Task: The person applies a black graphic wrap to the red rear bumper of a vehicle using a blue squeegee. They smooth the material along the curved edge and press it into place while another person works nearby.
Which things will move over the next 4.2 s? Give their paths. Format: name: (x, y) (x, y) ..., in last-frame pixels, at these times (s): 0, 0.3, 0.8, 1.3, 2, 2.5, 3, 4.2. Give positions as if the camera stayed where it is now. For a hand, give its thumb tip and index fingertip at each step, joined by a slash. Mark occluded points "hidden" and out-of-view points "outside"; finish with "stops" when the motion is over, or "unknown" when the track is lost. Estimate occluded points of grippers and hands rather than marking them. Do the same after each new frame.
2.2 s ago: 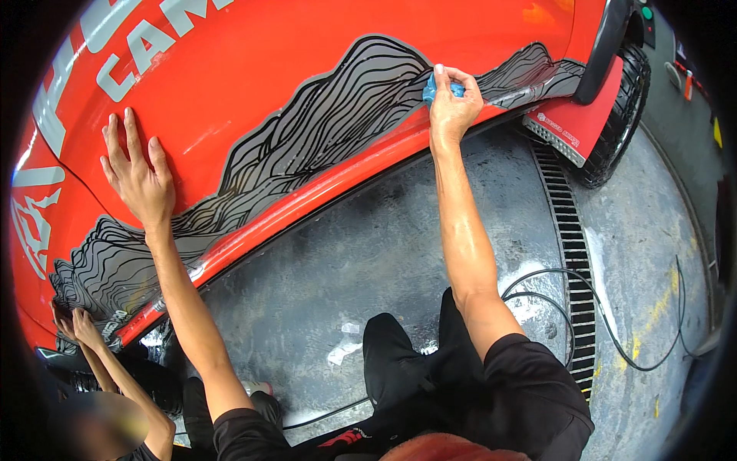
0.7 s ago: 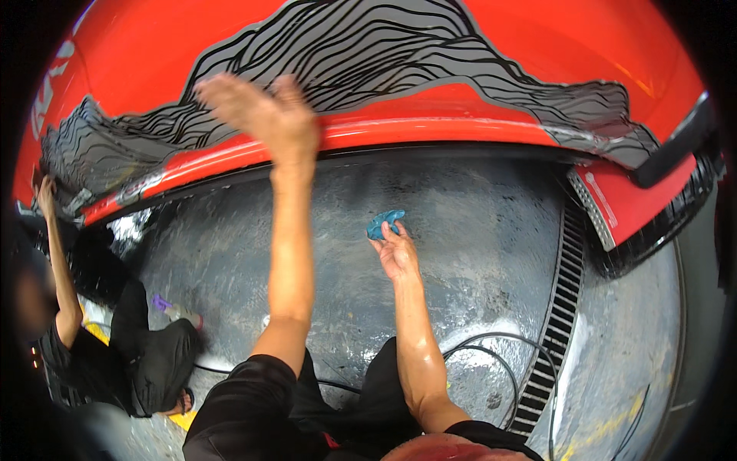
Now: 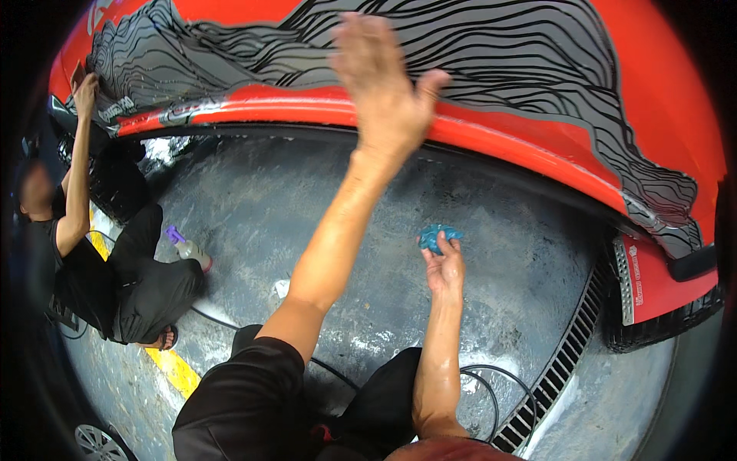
blue clay bar: (438, 239) (433, 235) (523, 215) (476, 78) (452, 70) (459, 81) (464, 81) (428, 72)
left hand: (452, 79)/(379, 18) (333, 57)/(257, 61) (407, 118)/(415, 98) (307, 99)/(305, 90) (337, 90)/(339, 82) stops
right hand: (438, 232)/(441, 228) (435, 232)/(435, 226) (520, 205)/(538, 198) (459, 52)/(479, 60) (437, 42)/(454, 48) (436, 55)/(448, 60) (441, 54)/(455, 60) (407, 48)/(421, 51)

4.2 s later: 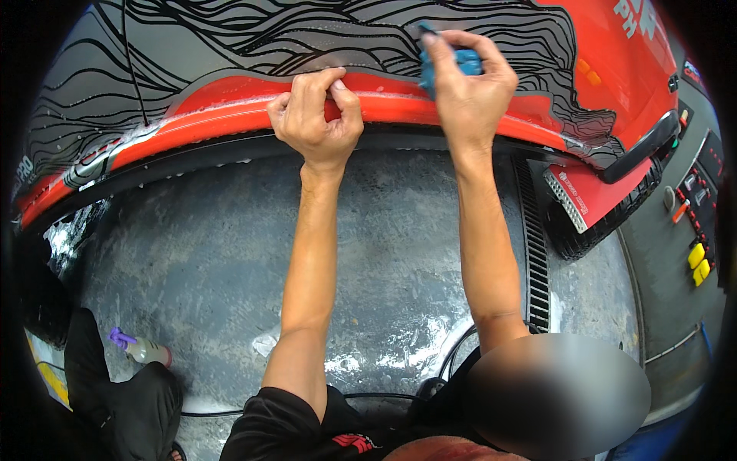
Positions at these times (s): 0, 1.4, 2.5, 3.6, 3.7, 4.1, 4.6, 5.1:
blue clay bar: (449, 62) (469, 95) (461, 109) (460, 95) (459, 94) (428, 84) (524, 76) (562, 103)
left hand: (336, 82)/(343, 72) (453, 98)/(448, 82) (456, 88)/(451, 74) (456, 91)/(446, 70) (452, 85)/(447, 68) (416, 66)/(413, 56) (427, 61)/(420, 44) (362, 76)/(356, 84)
right hand: (431, 38)/(439, 42) (484, 79)/(473, 73) (447, 141)/(464, 83) (456, 113)/(459, 61) (454, 109)/(456, 61) (420, 88)/(417, 64) (519, 75)/(516, 72) (554, 86)/(552, 94)

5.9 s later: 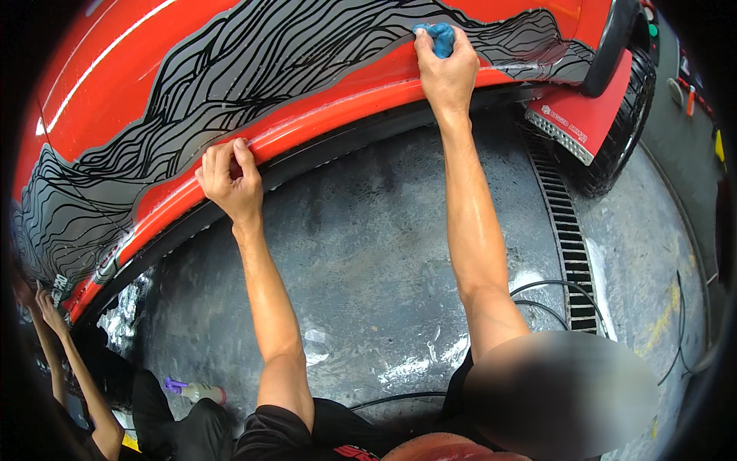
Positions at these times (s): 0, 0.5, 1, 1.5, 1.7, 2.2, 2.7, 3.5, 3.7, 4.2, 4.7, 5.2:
blue clay bar: (439, 38) (434, 16) (434, 2) (443, 3) (437, 0) outside outside outside outside (343, 4) (420, 26) (509, 46)
left hand: (241, 140)/(243, 144) (246, 142)/(245, 145) (246, 139)/(247, 144) (251, 139)/(250, 146) (250, 138)/(250, 144) (253, 140)/(252, 145) (256, 137)/(255, 142) (256, 136)/(255, 142) (257, 136)/(256, 143) (257, 135)/(257, 141) (226, 120)/(154, 138) (339, 34)/(266, 10)
right hand: (426, 28)/(437, 39) (426, 5)/(437, 20) outside/(420, 6) outside/(428, 9) outside/(419, 7) outside outside outside outside (321, 2)/(340, 1) (385, 14)/(395, 20) (500, 21)/(501, 26)

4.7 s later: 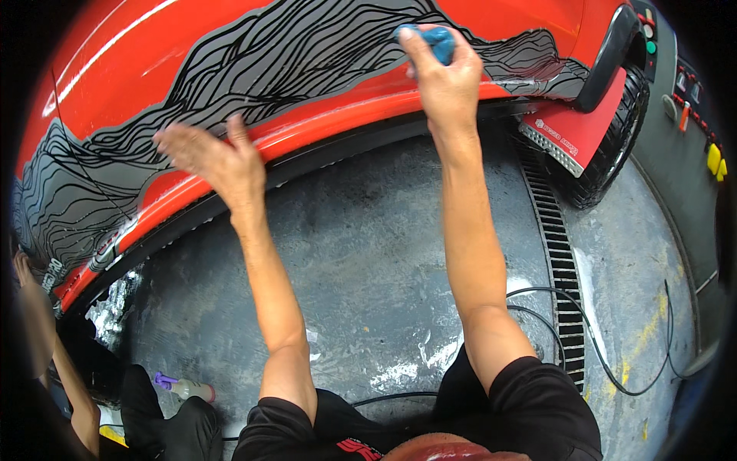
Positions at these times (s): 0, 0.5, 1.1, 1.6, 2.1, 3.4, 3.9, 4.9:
blue clay bar: (433, 44) (510, 65) (502, 85) (485, 81) (474, 52) (456, 11) (465, 11) (466, 0)
left hand: (242, 116)/(168, 126) (355, 43)/(291, 14) (212, 13)/outside outside outside outside outside outside
right hand: (403, 30)/(411, 36) (503, 42)/(503, 46) (496, 66)/(497, 67) (475, 62)/(479, 67) (454, 35)/(459, 44) (434, 2)/(443, 10) outside/(444, 3) outside

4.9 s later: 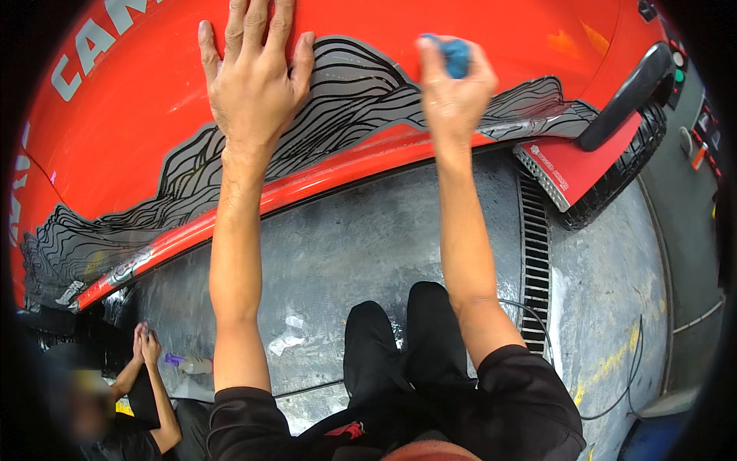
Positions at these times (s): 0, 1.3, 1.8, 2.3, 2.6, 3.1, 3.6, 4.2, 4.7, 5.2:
blue clay bar: (451, 55) outside (451, 84) (422, 85) (483, 116) (453, 113) (472, 113) (449, 111) (475, 112) (475, 115)
left hand: (296, 37)/outside (324, 39)/outside (319, 43)/outside (303, 38)/outside (293, 34)/outside (308, 39)/outside (302, 39)/outside unknown
right hand: (436, 35)/(444, 44) outside (426, 67)/(436, 70) (400, 72)/(412, 77) (461, 98)/(467, 104) (441, 93)/(445, 101) (450, 91)/(452, 101) (442, 93)/(445, 101) (460, 94)/(464, 100) (465, 96)/(470, 103)

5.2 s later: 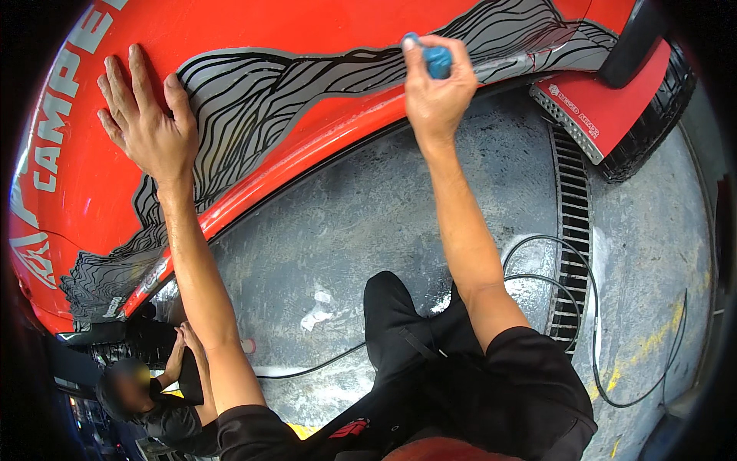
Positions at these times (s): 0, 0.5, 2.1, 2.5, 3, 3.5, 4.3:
blue clay bar: (434, 59) (456, 46) (446, 68) (371, 99) (433, 90) (435, 81) (462, 67)
right hand: (412, 40)/(424, 46) (439, 24)/(450, 30) (416, 50)/(426, 56) (358, 78)/(371, 81) (403, 73)/(414, 79) (414, 63)/(425, 67) (437, 50)/(450, 54)

